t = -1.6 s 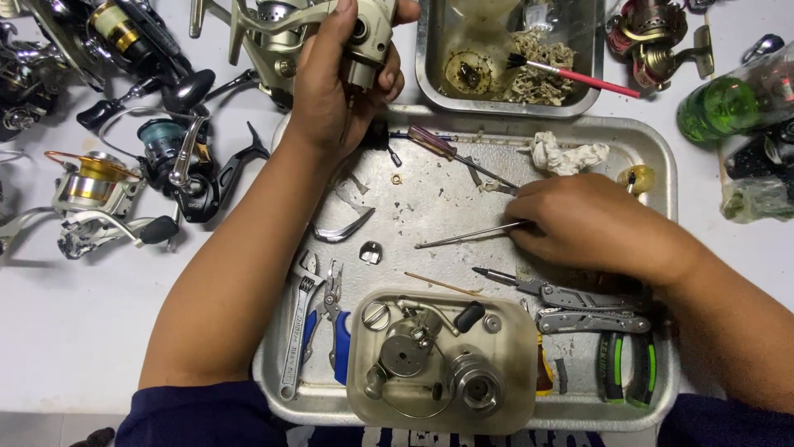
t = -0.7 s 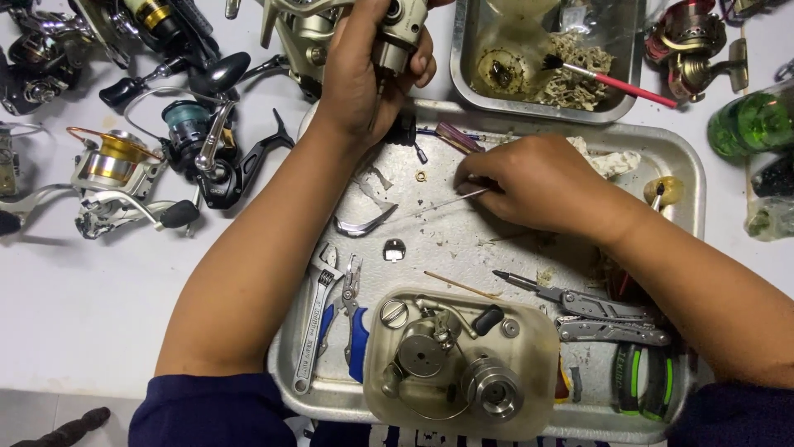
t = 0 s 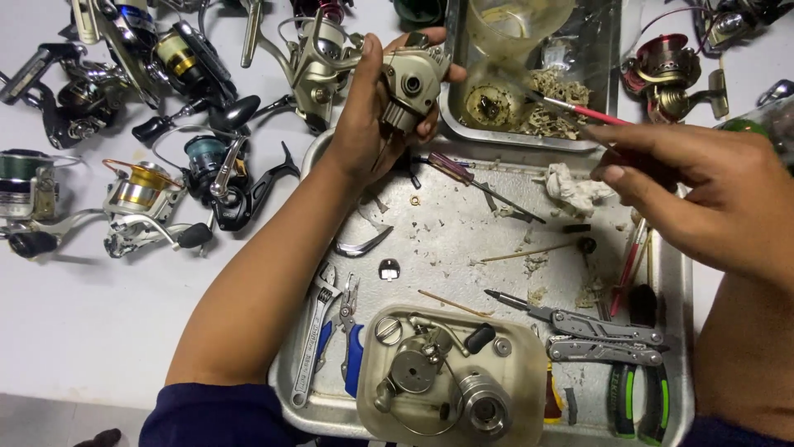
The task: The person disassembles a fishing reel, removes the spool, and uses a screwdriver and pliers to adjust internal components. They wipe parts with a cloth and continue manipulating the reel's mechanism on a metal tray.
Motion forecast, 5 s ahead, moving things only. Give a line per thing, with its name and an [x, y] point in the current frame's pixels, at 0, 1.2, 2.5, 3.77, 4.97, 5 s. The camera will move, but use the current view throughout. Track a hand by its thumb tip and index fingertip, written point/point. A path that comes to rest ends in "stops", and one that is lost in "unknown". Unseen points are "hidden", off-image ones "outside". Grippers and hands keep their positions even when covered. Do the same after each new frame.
silver fishing reel body: [413, 79] [442, 102] [426, 104] [445, 135] [382, 183] [383, 183]
long screwdriver with red and clear handle: [602, 127] [630, 136] [611, 132] [629, 190] hidden hidden
left hand: [372, 40]/[444, 38] [472, 124]/[478, 62] [450, 127]/[434, 82] [481, 152]/[450, 143] [392, 210]/[390, 164] [392, 211]/[391, 165]
right hand: [609, 171]/[591, 130] [662, 165]/[653, 139] [655, 171]/[646, 130] [642, 202]/[631, 182] [428, 229]/[431, 232] [425, 229]/[431, 230]

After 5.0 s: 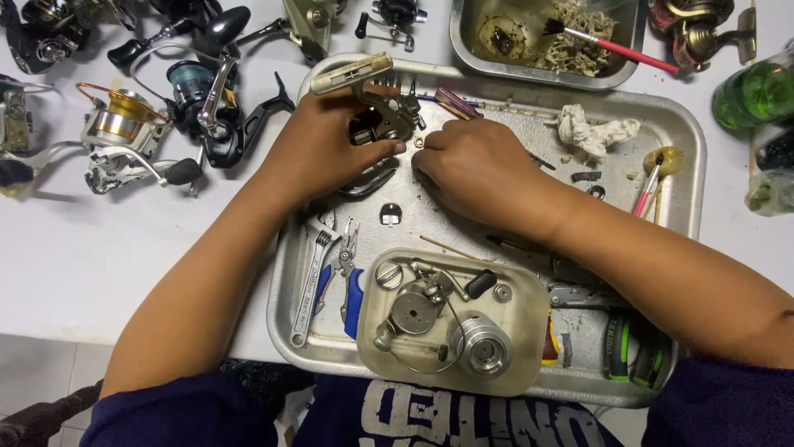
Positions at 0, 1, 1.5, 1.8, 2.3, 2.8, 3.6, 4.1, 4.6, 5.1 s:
silver fishing reel body: [390, 117] [383, 122] [381, 111] [388, 106] [396, 93] stops
round reel rotor with wire bail: [414, 310] [414, 310] [409, 311] [437, 287] [534, 78] [512, 109] [506, 135] [474, 161] [484, 156] [498, 154]
left hand: [400, 146]/[399, 95] [381, 152]/[362, 110] [375, 139]/[361, 100] [369, 136]/[363, 92] [509, 95]/[504, 23] [500, 106]/[514, 56] [488, 103]/[509, 92] [436, 97]/[477, 113] [467, 119]/[483, 104] [503, 147]/[505, 108]
right hand: [433, 169]/[439, 171] [460, 299]/[420, 290] [454, 313]/[421, 303] [505, 289]/[471, 280] [602, 111]/[609, 80] [604, 135]/[591, 106] [629, 112]/[617, 104] [592, 129]/[586, 119] [579, 126]/[584, 104] [529, 172]/[548, 143]

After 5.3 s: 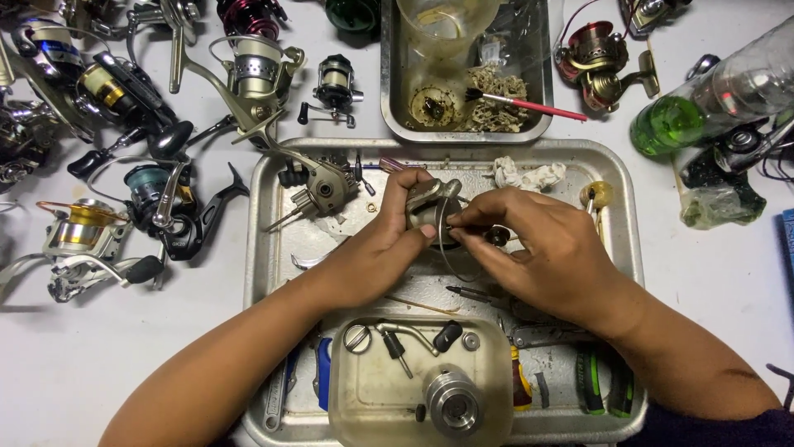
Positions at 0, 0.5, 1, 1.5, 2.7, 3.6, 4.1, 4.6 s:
long screwdriver with red and clear handle: hidden hidden hidden hidden [511, 240] [561, 218] [563, 223] [561, 226]
round reel rotor with wire bail: [438, 220] [442, 217] [441, 220] [441, 220] [389, 179] [404, 207] stops
left hand: [431, 226]/[433, 182] [438, 231]/[439, 188] [436, 233]/[440, 185] [436, 232]/[441, 186] [393, 203]/[380, 117] [418, 222]/[413, 158] stops
right hand: [457, 239]/[467, 217] [460, 240]/[467, 220] [458, 240]/[465, 222] [463, 242]/[461, 230] [535, 258]/[541, 262] [602, 235]/[602, 207] [609, 233]/[604, 214] [606, 233]/[599, 215]

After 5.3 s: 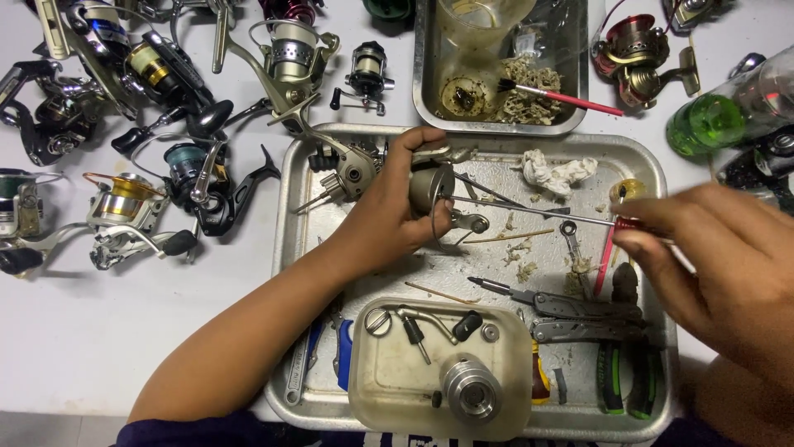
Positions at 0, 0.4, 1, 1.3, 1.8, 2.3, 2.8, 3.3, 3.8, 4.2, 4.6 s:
long screwdriver with red and clear handle: [586, 220] [585, 221] [586, 219] [584, 222] [605, 220] [622, 172] [546, 227] [533, 237] [551, 223] [557, 222] [565, 211]
round reel rotor with wire bail: [431, 189] [433, 192] [432, 189] [434, 194] [429, 194] [393, 350] [430, 372] [424, 369] stops
left hand: [447, 212]/[440, 140] [455, 214]/[443, 144] [453, 213]/[442, 143] [455, 220]/[446, 149] [451, 218]/[438, 146] [414, 378]/[419, 305] [424, 393]/[458, 334] [426, 405]/[439, 335] [331, 302]/[341, 251] [364, 210]/[347, 127] [358, 206]/[346, 141]
right hand: [615, 240]/[628, 204] [618, 230]/[631, 218] [608, 235]/[628, 210] [607, 239]/[612, 215] [650, 237]/[644, 219] [637, 174]/[639, 165] [569, 233]/[561, 216] [552, 243]/[544, 224] [577, 228]/[570, 212] [582, 230]/[577, 211] [589, 219]/[587, 203]

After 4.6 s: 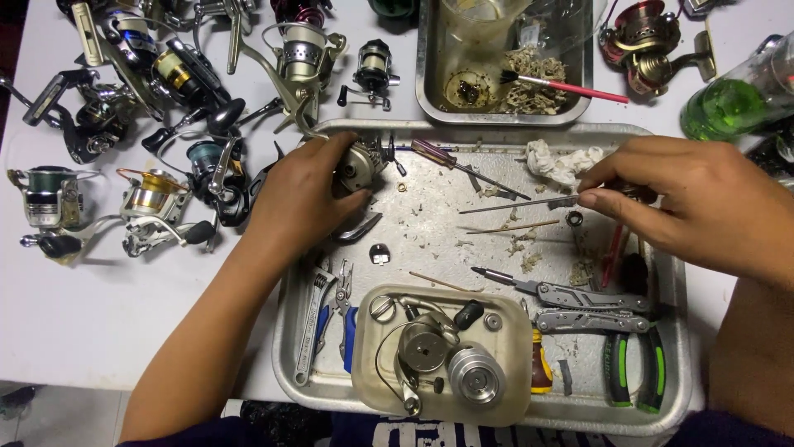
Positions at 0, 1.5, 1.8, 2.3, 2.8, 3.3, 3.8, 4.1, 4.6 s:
silver fishing reel body: [356, 165] [381, 118] [438, 139] [498, 157] [517, 166] [496, 168] [413, 120] [425, 131] [425, 132]
long screwdriver with red and clear handle: [564, 199] [616, 118] [586, 87] [556, 102] [587, 115] [564, 114] [589, 119] [554, 156] [548, 158]
left hand: [364, 197]/[351, 134] [419, 143]/[375, 77] [454, 177]/[391, 56] [506, 201]/[459, 82] [440, 177]/[455, 114] [484, 171]/[510, 113] [394, 108]/[421, 87] [410, 124]/[433, 107] [414, 128]/[435, 111]
right hand: [588, 205]/[587, 190] [660, 127]/[644, 114] [602, 152]/[594, 135] [532, 153]/[551, 127] [551, 145]/[577, 113] [529, 152]/[546, 119] [609, 156]/[603, 121] [576, 180]/[569, 157] [573, 180]/[565, 159]

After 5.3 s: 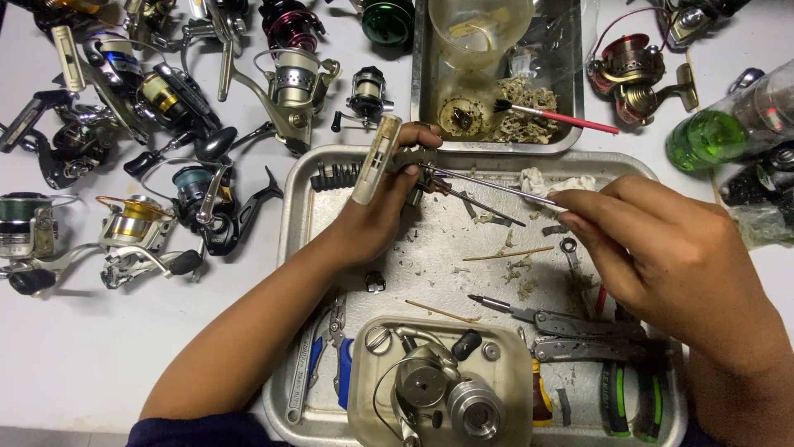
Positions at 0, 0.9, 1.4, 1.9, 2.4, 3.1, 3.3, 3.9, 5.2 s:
long screwdriver with red and clear handle: [543, 202] [528, 210] [527, 212] [515, 220] [494, 210] [494, 213] [504, 223] [507, 225] [503, 219]
left hand: [413, 166]/[434, 144] [414, 168]/[434, 144] [412, 201]/[438, 155] [407, 159]/[429, 152] [403, 159]/[424, 152] [417, 172]/[435, 157] [419, 176]/[440, 159] [420, 174]/[442, 164] [416, 170]/[439, 159]
right hand: [565, 220]/[563, 201] [572, 239]/[539, 203] [551, 229]/[514, 204] [530, 237]/[494, 208] [545, 232]/[491, 193] [519, 238]/[490, 204] [515, 239]/[484, 214] [520, 239]/[485, 214] [523, 239]/[489, 203]

